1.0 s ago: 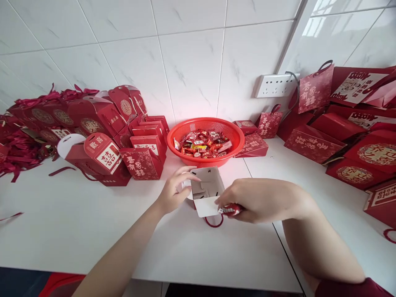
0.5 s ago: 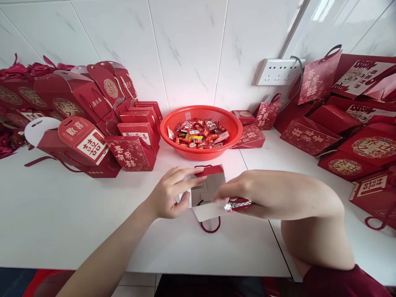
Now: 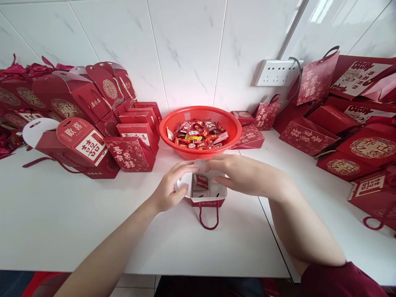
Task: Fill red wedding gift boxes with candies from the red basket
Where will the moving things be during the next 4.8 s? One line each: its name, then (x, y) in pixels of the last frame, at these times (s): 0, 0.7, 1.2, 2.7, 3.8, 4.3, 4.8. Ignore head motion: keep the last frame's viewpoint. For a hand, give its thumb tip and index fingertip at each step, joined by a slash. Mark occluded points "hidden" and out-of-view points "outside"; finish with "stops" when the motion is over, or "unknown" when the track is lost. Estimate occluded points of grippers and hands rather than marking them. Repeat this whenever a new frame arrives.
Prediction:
red gift box with rope handles: (206, 188) (213, 195) (206, 192) stops
pink wrapped candy: (221, 138) (221, 138) hidden (211, 137) (215, 142) (210, 141) (214, 137)
left hand: (186, 185)/(199, 170) (199, 207)/(197, 170) (190, 208)/(193, 158) (205, 145)/(205, 146) (211, 149)/(208, 152) (201, 136)/(194, 150) (207, 146)/(205, 149)
right hand: (215, 174)/(208, 177) (214, 175)/(215, 175) (206, 152)/(204, 155) (211, 144)/(209, 134) (212, 150)/(210, 152) (211, 152)/(204, 148) (207, 160)/(200, 150)

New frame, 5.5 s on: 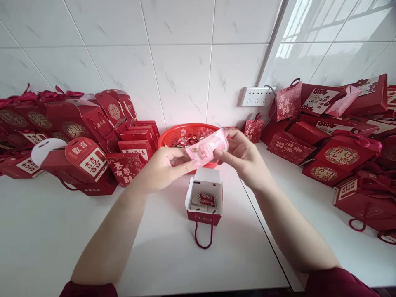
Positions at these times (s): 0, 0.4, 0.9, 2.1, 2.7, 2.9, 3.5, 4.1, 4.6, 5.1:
pink wrapped candy: (207, 148) (203, 207) stops
yellow wrapped candy: hidden (189, 151) (189, 151) (189, 151) (193, 152) (194, 153) (200, 155) (198, 158) (199, 167) (199, 160)
left hand: (202, 163)/(205, 158) (189, 162)/(188, 154) (184, 159)/(182, 152) (183, 163)/(185, 163) (183, 163)/(185, 163) (183, 164)/(185, 164) (186, 161)/(187, 157) (198, 152)/(198, 158) (200, 161)/(189, 171) (200, 165)/(203, 160)
right hand: (215, 151)/(218, 141) (211, 178)/(208, 180) (222, 164)/(215, 165) (200, 155)/(201, 153) unknown

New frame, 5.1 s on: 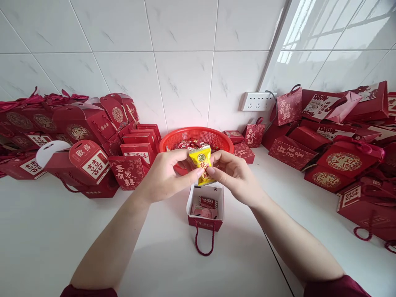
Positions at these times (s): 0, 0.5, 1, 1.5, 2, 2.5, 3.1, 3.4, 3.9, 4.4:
red gift box with rope handles: (205, 209) (205, 209) (205, 209) (205, 217) (203, 210) (198, 205) (201, 203) (205, 204) (205, 211) (207, 214)
yellow wrapped candy: (202, 165) (204, 167) (217, 165) (206, 214) (196, 210) (196, 210) hidden hidden hidden hidden
left hand: (202, 170)/(205, 164) (205, 172)/(206, 170) (203, 180)/(189, 186) (192, 190)/(175, 198) (199, 182)/(183, 194) (190, 194)/(190, 187) (189, 184)/(189, 188) (198, 191)/(206, 176) (193, 216)/(205, 201) (211, 220)/(212, 196)
right hand: (205, 170)/(207, 168) (207, 174)/(210, 172) (221, 175)/(221, 169) (219, 204)/(210, 206) (225, 210)/(215, 201) (216, 201)/(207, 197) (211, 206)/(222, 202) (219, 200)/(217, 192) (224, 210)/(223, 206) (223, 205)/(218, 209)

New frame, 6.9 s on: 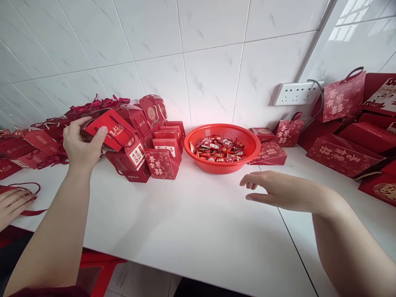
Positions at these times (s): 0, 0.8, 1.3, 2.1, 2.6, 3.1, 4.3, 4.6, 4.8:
left hand: (106, 130)/(89, 119) (126, 143)/(83, 122) unknown
right hand: (248, 196)/(243, 188) (248, 195)/(243, 187) (248, 194)/(243, 187) (249, 194)/(243, 186) (248, 194)/(243, 187) (247, 194)/(242, 187) (308, 156)/(307, 156) (286, 152)/(279, 145) (269, 157)/(260, 152)

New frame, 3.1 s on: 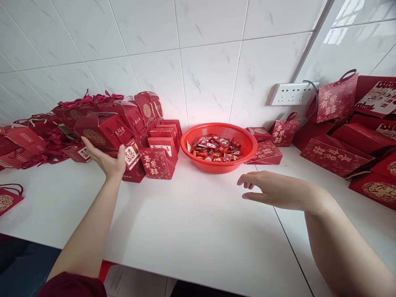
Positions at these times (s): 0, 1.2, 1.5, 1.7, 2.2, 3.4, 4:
red floral-print gift box: (266, 153) (266, 153) (266, 153) (266, 153) (304, 150) (221, 202) (226, 198)
left hand: (126, 149)/(84, 139) (147, 158)/(111, 140) (220, 197)/(228, 184) (220, 198)/(226, 183) (222, 197)/(226, 185) (215, 190)/(197, 194) (213, 192)/(234, 172)
right hand: (245, 194)/(240, 188) (305, 157)/(304, 156) (282, 152)/(275, 145) (265, 157)/(257, 152) (308, 140)/(304, 141) (232, 196)/(234, 197) (235, 212)/(238, 200)

